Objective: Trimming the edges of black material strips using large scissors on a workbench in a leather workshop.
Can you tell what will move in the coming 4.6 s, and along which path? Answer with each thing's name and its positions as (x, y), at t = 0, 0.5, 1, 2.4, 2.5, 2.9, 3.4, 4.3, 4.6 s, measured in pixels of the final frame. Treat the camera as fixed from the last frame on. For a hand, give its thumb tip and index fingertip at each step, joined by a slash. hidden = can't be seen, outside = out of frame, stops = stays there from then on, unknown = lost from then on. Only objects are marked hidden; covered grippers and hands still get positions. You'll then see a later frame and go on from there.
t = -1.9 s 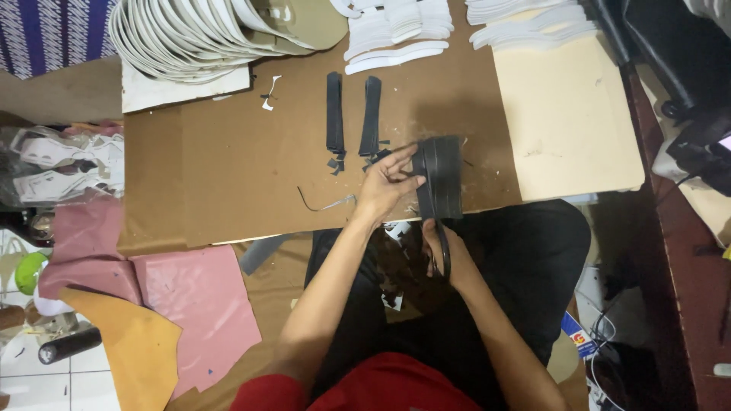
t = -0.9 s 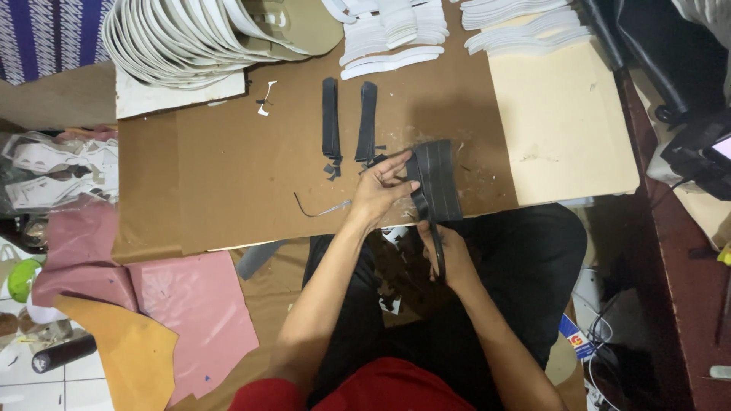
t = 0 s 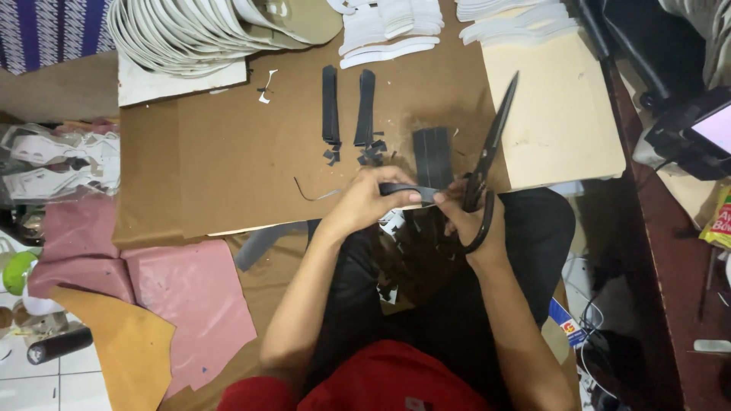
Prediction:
large black scissors: (483, 171) (476, 199) (431, 219) (428, 231) (429, 231) (428, 233) (424, 237) (435, 171) (437, 178)
narrow black strip: (411, 192) (400, 188) (409, 185) (396, 185) (396, 187) (391, 192) (383, 187) (355, 132) (366, 105)
left hand: (423, 198)/(421, 186) (396, 160)/(390, 157) (404, 173)/(413, 180) (411, 184)/(416, 188) (412, 189)/(416, 191) (406, 201)/(407, 201) (393, 207)/(387, 210) (361, 126)/(355, 120) (365, 96)/(358, 94)
right hand: (436, 196)/(450, 192) (419, 231)/(432, 224) (424, 238)/(409, 237) (434, 258)/(421, 273) (433, 258)/(418, 272) (443, 257)/(418, 270) (441, 268)/(436, 283) (395, 198)/(415, 195) (398, 204)/(413, 208)

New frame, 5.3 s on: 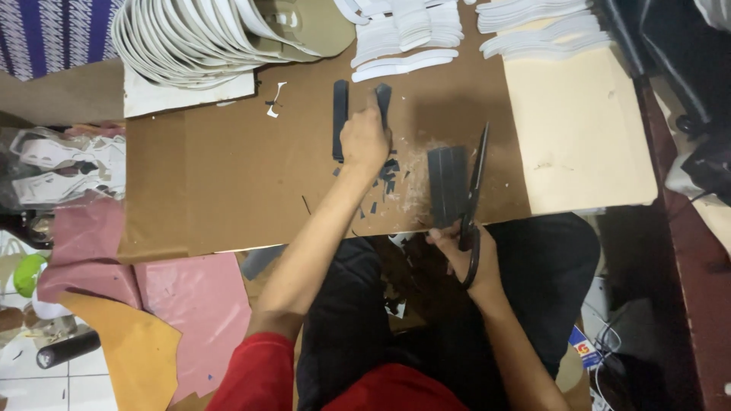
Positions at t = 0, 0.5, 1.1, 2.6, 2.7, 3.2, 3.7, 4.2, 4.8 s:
large black scissors: (473, 208) (498, 231) (516, 208) (455, 256) stops
black sheet with marked lines: (448, 186) (451, 187) (456, 188) (457, 163) stops
left hand: (385, 129)/(372, 110) (446, 189)/(434, 142) (447, 225)/(447, 192) (443, 207)/(441, 164) (443, 206)/(441, 165) (446, 206)/(445, 163) stops
right hand: (429, 233)/(446, 234) (463, 247)/(473, 256) (466, 218)/(491, 223) (444, 274)/(442, 283) (442, 273)/(442, 282) (451, 278)/(443, 284) (460, 285)/(443, 288) (461, 285)/(441, 287) (446, 281)/(446, 292)

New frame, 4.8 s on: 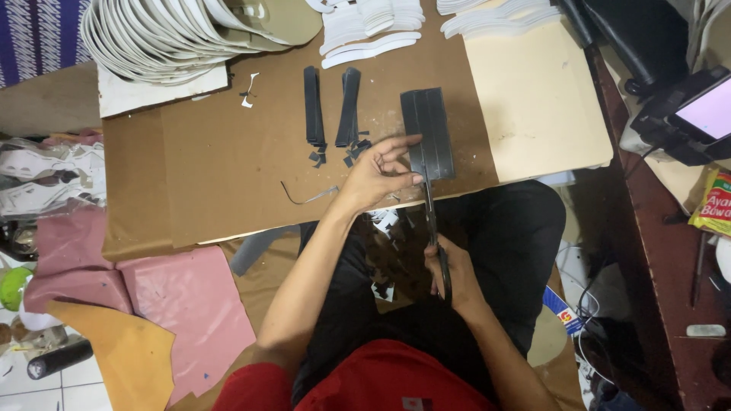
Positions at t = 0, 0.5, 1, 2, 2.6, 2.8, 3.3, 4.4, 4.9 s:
large black scissors: (434, 225) (434, 223) (432, 220) (432, 215) (434, 199) (433, 194) (431, 196) (432, 216) (430, 224)
black sheet with marked lines: (428, 135) (432, 148) (430, 149) (430, 153) (435, 158) stops
narrow black strip: hidden hidden hidden (417, 163) (420, 164) (420, 163) (396, 147) (404, 183) (397, 179)
left hand: (419, 182)/(417, 138) (423, 180)/(416, 139) (423, 181)/(414, 132) (420, 155)/(409, 119) (422, 166)/(412, 130) (423, 163)/(413, 125) (396, 142)/(405, 134) (427, 179)/(428, 184) (419, 188)/(419, 189)
right hand: (423, 249)/(425, 261) (426, 236)/(425, 257) (422, 239)/(423, 254) (420, 220)/(422, 246) (427, 200)/(423, 230) (424, 195)/(423, 227) (424, 214)/(418, 233) (437, 246)/(407, 234) (441, 251)/(414, 250)

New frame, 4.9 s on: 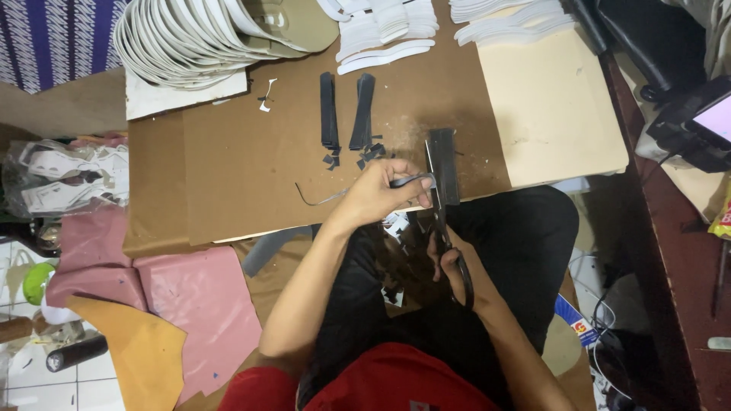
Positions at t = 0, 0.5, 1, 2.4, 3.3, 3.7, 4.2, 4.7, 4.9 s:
large black scissors: (442, 226) (440, 228) (438, 240) (464, 190) (435, 239) (427, 238) (430, 237) (482, 178) (456, 172)
narrow black strip: (410, 180) (403, 180) (398, 186) (418, 208) (385, 184) (386, 189) (388, 189) (432, 185) (426, 187)
left hand: (432, 189)/(431, 191) (422, 192)/(424, 193) (412, 204)/(409, 201) (414, 229)/(416, 199) (392, 175)/(396, 176) (396, 182)/(394, 182) (400, 178)/(398, 181) (394, 203)/(393, 201) (402, 222)/(407, 220)
right hand: (453, 252)/(425, 252) (450, 261)/(435, 269) (456, 271)/(440, 287) (434, 224)/(451, 211) (431, 260)/(424, 260) (422, 266)/(428, 271) (417, 259)/(429, 272) (424, 195)/(434, 198) (410, 193)/(432, 187)

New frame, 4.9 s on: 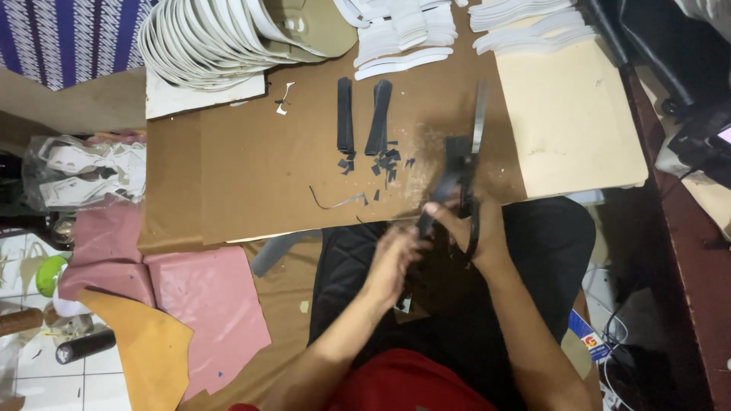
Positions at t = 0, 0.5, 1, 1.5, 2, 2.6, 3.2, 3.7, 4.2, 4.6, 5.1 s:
large black scissors: (472, 183) (478, 193) (479, 204) (482, 207) (486, 212) (494, 215) (486, 169) (503, 182) (467, 240) (449, 250) (450, 250)
black sheet with marked lines: (458, 171) (458, 171) (458, 171) (458, 171) (458, 171) (458, 171) (449, 173) (437, 175) (412, 147) (419, 160) (417, 162)
narrow black strip: (441, 196) (374, 173) (345, 117) stops
left hand: (416, 230)/(419, 228) (375, 164)/(371, 159) (343, 104)/(336, 104) (353, 107)/(340, 104) (384, 104)/(373, 104) (376, 98)/(368, 93) (437, 163)/(437, 160) (449, 185)/(445, 164) (425, 190)/(420, 155) (431, 208)/(424, 169) (429, 205)/(427, 166)
right hand: (424, 202)/(446, 196) (434, 220)/(457, 223) (440, 232)/(460, 232) (442, 237)/(461, 240) (449, 239)/(465, 243) (455, 237)/(470, 242) (464, 194)/(495, 186) (452, 208)/(476, 208) (460, 261)/(444, 263) (450, 278)/(436, 279) (450, 280)/(436, 284)

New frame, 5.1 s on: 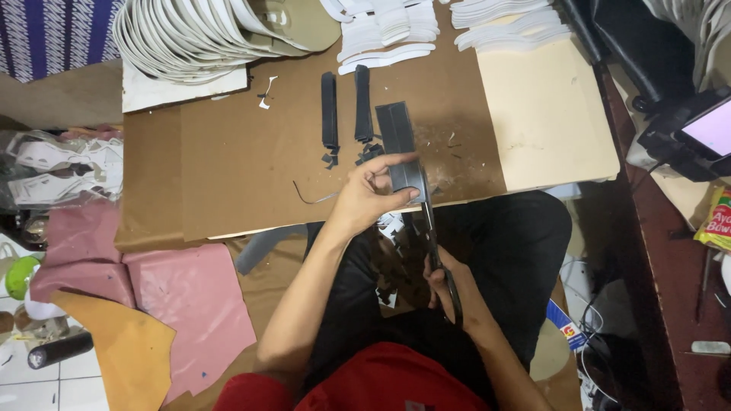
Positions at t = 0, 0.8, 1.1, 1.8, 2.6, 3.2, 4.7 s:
large black scissors: (433, 240) (435, 245) (435, 248) (431, 248) (436, 250) (441, 245) (506, 186)
black sheet with marked lines: (401, 153) (405, 159) (403, 162) (403, 169) (409, 183) (418, 209) (405, 208)
left hand: (413, 196)/(411, 156) (423, 204)/(422, 160) (421, 206)/(420, 158) (414, 185)/(409, 137) (424, 197)/(416, 148) (427, 205)/(421, 155) (365, 167)/(393, 169)
right hand: (433, 268)/(420, 274) (438, 281)/(423, 279) (434, 282)/(426, 287) (424, 281)/(424, 290) (420, 270)/(433, 289) (428, 265)/(416, 262) (451, 208)/(463, 204)

